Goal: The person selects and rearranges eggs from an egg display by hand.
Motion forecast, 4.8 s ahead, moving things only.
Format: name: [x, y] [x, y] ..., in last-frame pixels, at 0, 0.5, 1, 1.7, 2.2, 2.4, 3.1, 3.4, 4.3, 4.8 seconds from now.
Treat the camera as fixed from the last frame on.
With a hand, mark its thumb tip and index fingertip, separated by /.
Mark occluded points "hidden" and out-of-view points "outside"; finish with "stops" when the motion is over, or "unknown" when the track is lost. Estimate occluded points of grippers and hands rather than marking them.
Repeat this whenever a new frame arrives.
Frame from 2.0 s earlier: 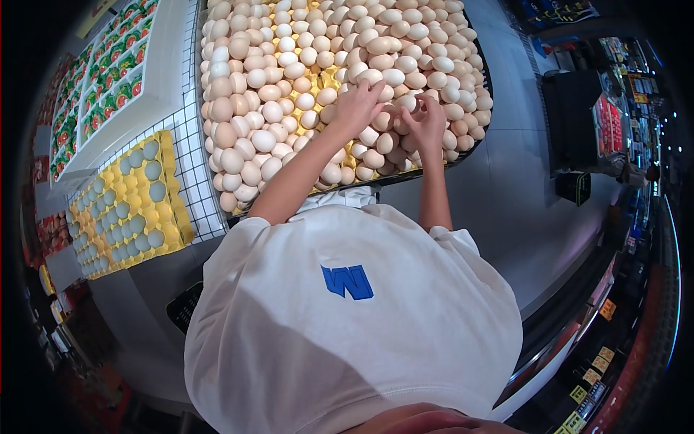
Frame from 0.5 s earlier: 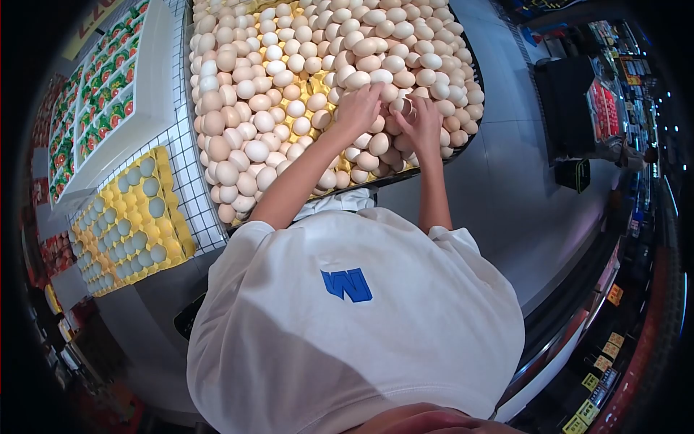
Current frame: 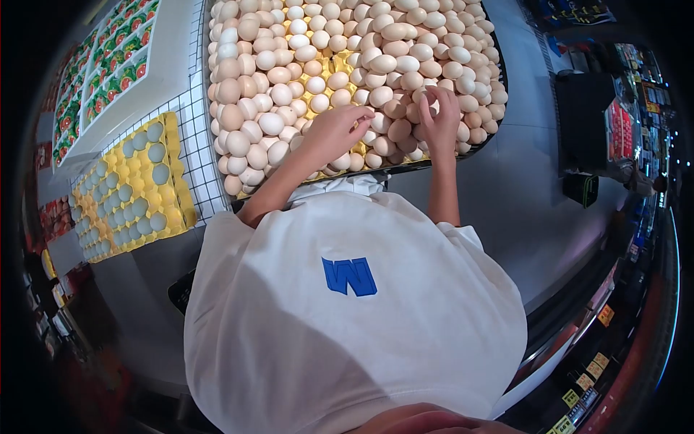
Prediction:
cream egg: [425, 98] [343, 128] [299, 145] [310, 132] stops
left hand: [368, 124]/[369, 118] [274, 153]/[275, 145] stops
right hand: [419, 99]/[427, 89] [336, 129]/[340, 120] [305, 160]/[298, 141] [390, 91]/[392, 74] [380, 94]/[382, 81] [349, 133]/[351, 119] [346, 155]/[349, 137] [392, 111]/[398, 92] [409, 107]/[418, 86] [404, 107]/[408, 86]

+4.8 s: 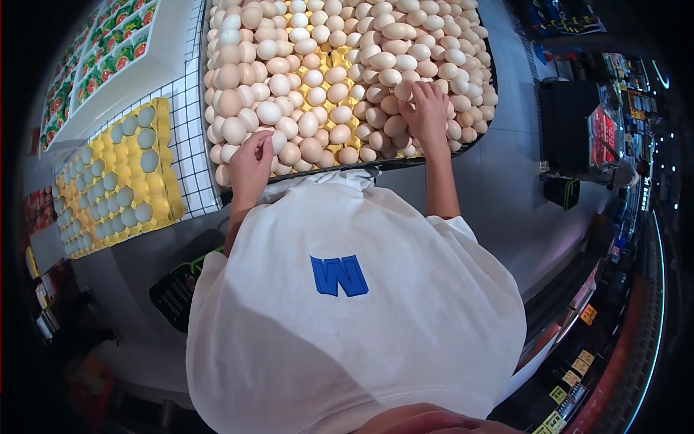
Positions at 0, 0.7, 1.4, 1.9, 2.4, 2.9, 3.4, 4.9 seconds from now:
off-white egg: [406, 91] [392, 117] [358, 139] [358, 139] [356, 142] [312, 146] [310, 145] hidden
left hand: [269, 140]/[269, 134] [287, 138]/[288, 130] [317, 140]/[320, 133] [315, 141]/[318, 133] [308, 129]/[312, 124] [293, 122]/[298, 117] stops
right hand: [402, 102]/[408, 83] [388, 125]/[398, 106] [356, 151]/[358, 135] [350, 151]/[364, 130] [355, 154]/[353, 140] [323, 156]/[326, 141] [312, 154]/[311, 133] [352, 134]/[352, 115]

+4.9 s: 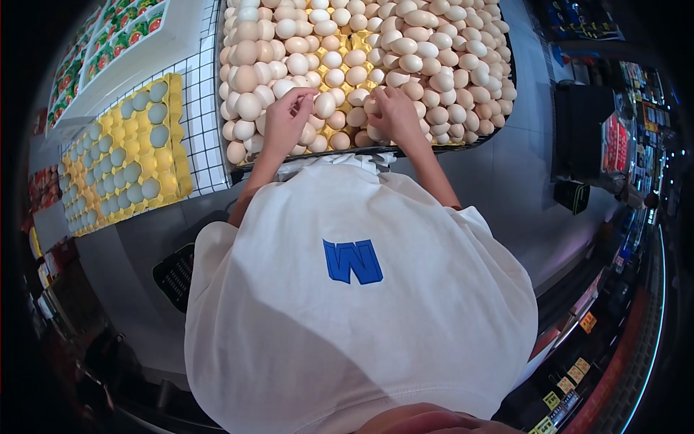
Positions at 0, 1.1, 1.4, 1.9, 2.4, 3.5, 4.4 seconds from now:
left hand: [311, 98]/[316, 93] [305, 95]/[311, 90] [302, 94]/[308, 88] [304, 94]/[310, 89] [304, 95]/[310, 90] [273, 88]/[278, 81] [277, 88]/[282, 81]
right hand: [370, 117]/[371, 98] [371, 94]/[373, 85] [328, 121]/[319, 105] [360, 96]/[358, 77] [370, 94]/[366, 78] [302, 133]/[292, 114] [374, 70]/[371, 51]

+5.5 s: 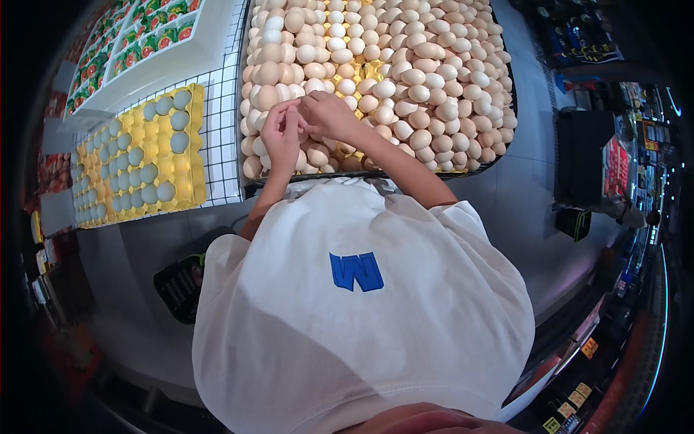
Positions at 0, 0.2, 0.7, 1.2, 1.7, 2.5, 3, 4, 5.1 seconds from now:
white egg: [307, 112] [345, 78] [371, 69] [365, 69] [361, 65] [293, 107] hidden hidden hidden
light brown egg: hidden hidden hidden hidden hidden hidden hidden [267, 98] [319, 66]
left hand: [294, 108]/[299, 102] [295, 107]/[300, 102] [296, 107]/[302, 102] [299, 106]/[304, 102] [294, 109]/[300, 104] [255, 131]/[251, 122] [250, 131]/[243, 119] [260, 128]/[248, 116] [261, 128]/[250, 116]
right hand: [308, 125]/[303, 103] [344, 91]/[339, 68] [376, 78]/[361, 62] [374, 75]/[358, 64] [360, 65]/[349, 57] [292, 116]/[296, 102] [260, 138]/[269, 116] [386, 75]/[377, 66] [317, 76]/[323, 57]

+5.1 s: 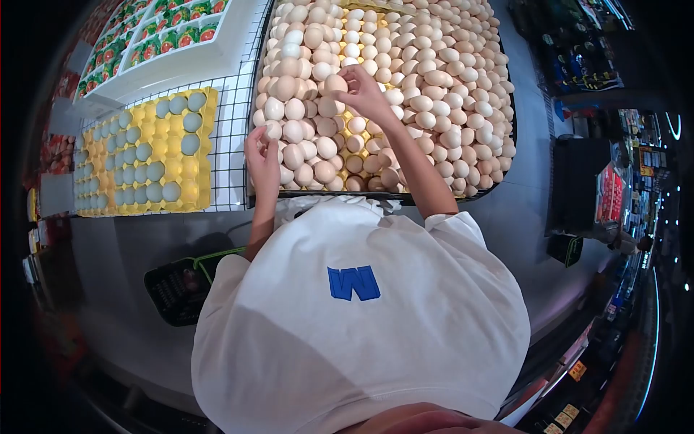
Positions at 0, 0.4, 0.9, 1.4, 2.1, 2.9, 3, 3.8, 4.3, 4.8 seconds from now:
light brown egg: [335, 86] [397, 78] [397, 79] [397, 80] [397, 80] hidden hidden hidden hidden hidden
cream egg: hidden hidden [385, 74] [322, 71] hidden hidden hidden hidden hidden hidden
right hand: [333, 96]/[339, 77] [395, 82]/[390, 71] [383, 77]/[376, 67] [318, 78]/[324, 64] [386, 60]/[393, 48] [397, 53]/[396, 53] [397, 57]/[395, 55] [398, 59]/[395, 58] [397, 67]/[391, 57] [396, 64]/[399, 59]

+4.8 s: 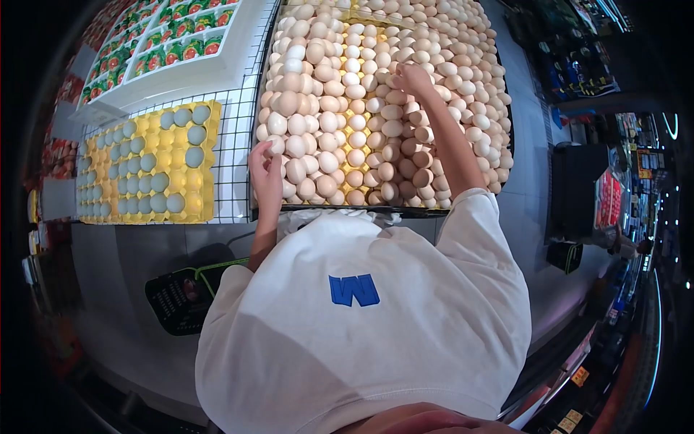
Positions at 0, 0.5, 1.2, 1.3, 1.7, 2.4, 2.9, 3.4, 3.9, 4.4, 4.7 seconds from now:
beige egg: [395, 80] [380, 62] [316, 56] [323, 55] [322, 64] [322, 64] [322, 64] [322, 64] [322, 64] [322, 64] hidden
beige egg: hidden hidden hidden hidden [398, 63] [384, 59] [315, 48] [325, 49] [325, 49] [325, 49] hidden
cream egg: hidden hidden hidden hidden hidden hidden hidden [393, 44] [394, 48] [383, 46] [330, 33]
right hand: [395, 79]/[398, 74] [373, 64]/[376, 61] [308, 56]/[324, 44] [320, 54]/[333, 43] [391, 66]/[392, 54] [381, 58]/[383, 48] [313, 48]/[318, 40] [389, 45]/[397, 38] [389, 53]/[398, 45] [376, 45]/[384, 36] [325, 34]/[333, 24]

